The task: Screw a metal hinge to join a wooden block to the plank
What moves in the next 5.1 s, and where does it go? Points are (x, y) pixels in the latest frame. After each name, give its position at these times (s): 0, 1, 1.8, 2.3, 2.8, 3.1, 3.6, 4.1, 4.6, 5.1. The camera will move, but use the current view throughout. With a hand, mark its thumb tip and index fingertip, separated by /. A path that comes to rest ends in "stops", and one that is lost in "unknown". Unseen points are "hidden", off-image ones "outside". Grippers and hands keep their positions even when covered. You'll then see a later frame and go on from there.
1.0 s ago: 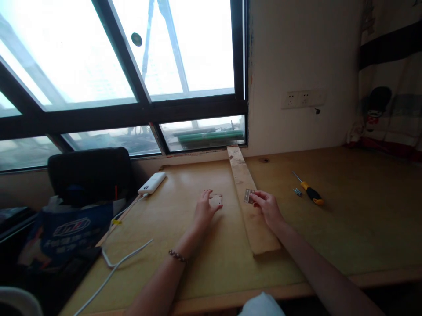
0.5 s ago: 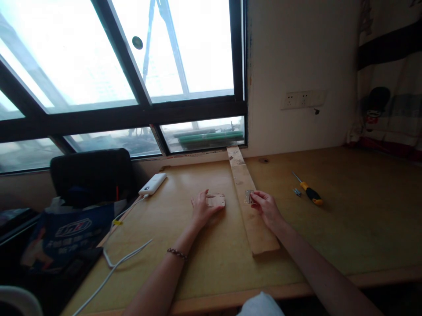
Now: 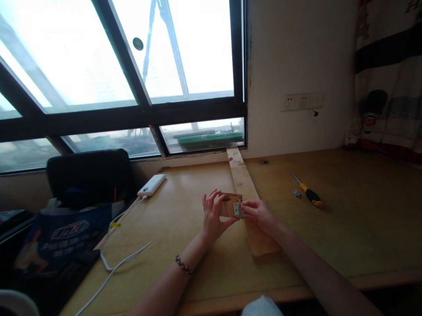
small wooden block: (229, 205) (217, 193) (225, 184) stops
metal hinge: (238, 210) (248, 201) (247, 200) (238, 179) (235, 181) stops
left hand: (237, 217)/(225, 196) (219, 190)/(223, 189) (229, 187)/(227, 186) (231, 187)/(228, 186) (231, 187)/(229, 188) (232, 186)/(230, 186) stops
right hand: (242, 207)/(239, 207) (248, 198)/(248, 200) (246, 200)/(247, 197) (236, 180)/(241, 176) (236, 180)/(237, 176) (235, 181)/(236, 183) (235, 182)/(235, 182) (264, 184)/(260, 183) (295, 193)/(296, 194) (290, 190)/(289, 188)

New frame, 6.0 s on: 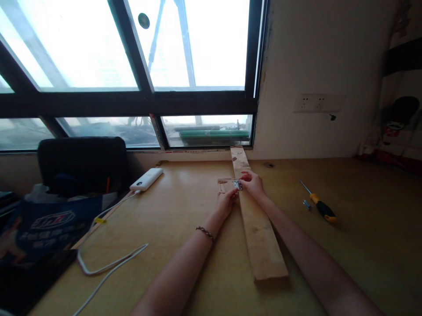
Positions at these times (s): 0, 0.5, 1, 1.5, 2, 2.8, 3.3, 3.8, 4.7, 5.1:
small metal screw: hidden hidden hidden hidden hidden hidden hidden hidden (276, 196) (239, 179)
right hand: (241, 180)/(241, 173) (240, 181)/(240, 169) (235, 181)/(235, 178) (236, 181)/(235, 179) (236, 181)/(234, 181) (235, 182)/(234, 181) (304, 186)/(302, 186) (307, 204)/(306, 206) (281, 196)/(278, 193) (238, 176)/(239, 176)

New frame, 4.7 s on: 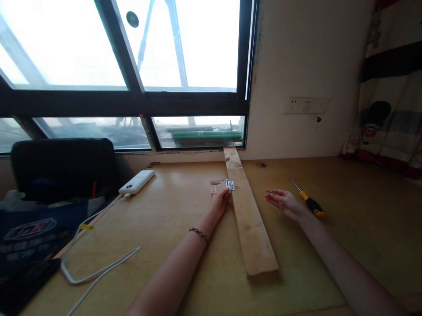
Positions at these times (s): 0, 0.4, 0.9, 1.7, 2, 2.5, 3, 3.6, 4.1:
yellow and black screwdriver: (309, 201) (309, 201) (309, 201) (309, 201) (309, 201) (313, 200) (242, 131) (209, 154) (212, 154)
small metal screw: (267, 194) (233, 179) (231, 183) hidden hidden hidden hidden hidden hidden
left hand: (230, 189)/(226, 189) (229, 189)/(227, 188) (230, 189)/(227, 187) (225, 186)/(223, 188) (272, 195)/(276, 194) (318, 205)/(318, 207) (253, 135)/(245, 128) (216, 147)/(210, 151) (220, 150)/(213, 152)
right hand: (271, 194)/(269, 191) (231, 176)/(232, 176) (230, 181)/(231, 180) (227, 194)/(229, 172) unknown

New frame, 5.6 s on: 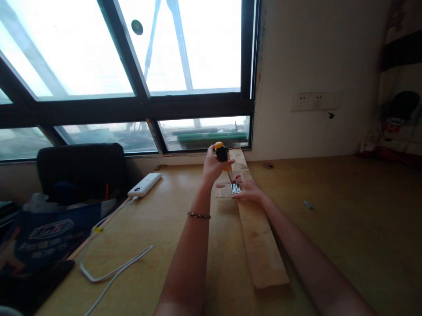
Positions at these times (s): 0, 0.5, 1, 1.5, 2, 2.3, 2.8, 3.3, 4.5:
yellow and black screwdriver: (224, 158) (226, 159) (219, 161) (214, 158) (217, 158) (219, 158) (225, 155) (224, 155) (226, 158)
left hand: (234, 162)/(219, 148) (233, 165)/(224, 151) (226, 166)/(221, 157) (222, 161)/(215, 154) (225, 160)/(218, 154) (227, 160)/(219, 155) (235, 158)/(224, 154) stops

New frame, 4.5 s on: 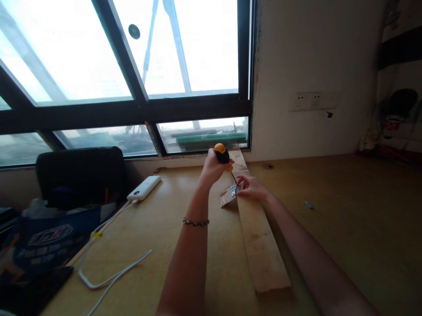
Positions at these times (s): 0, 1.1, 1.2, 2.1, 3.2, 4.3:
yellow and black screwdriver: (225, 160) (235, 158) (236, 158) (232, 157) (228, 157) (232, 157)
left hand: (233, 163)/(222, 154) (240, 161)/(231, 151) (241, 161)/(233, 152) (240, 161)/(231, 152) (237, 162)/(229, 153) (240, 164)/(234, 157)

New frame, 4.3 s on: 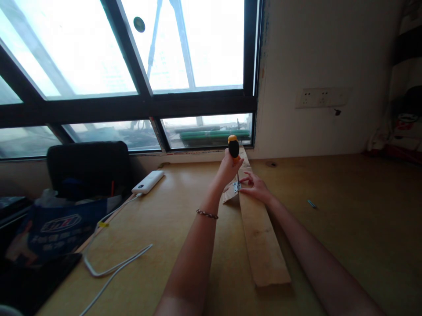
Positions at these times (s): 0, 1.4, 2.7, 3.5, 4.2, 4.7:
left hand: (242, 160)/(237, 153) (243, 161)/(233, 155) (245, 166)/(245, 159) (247, 168)/(243, 160) (245, 168)/(244, 158) (243, 164)/(241, 155)

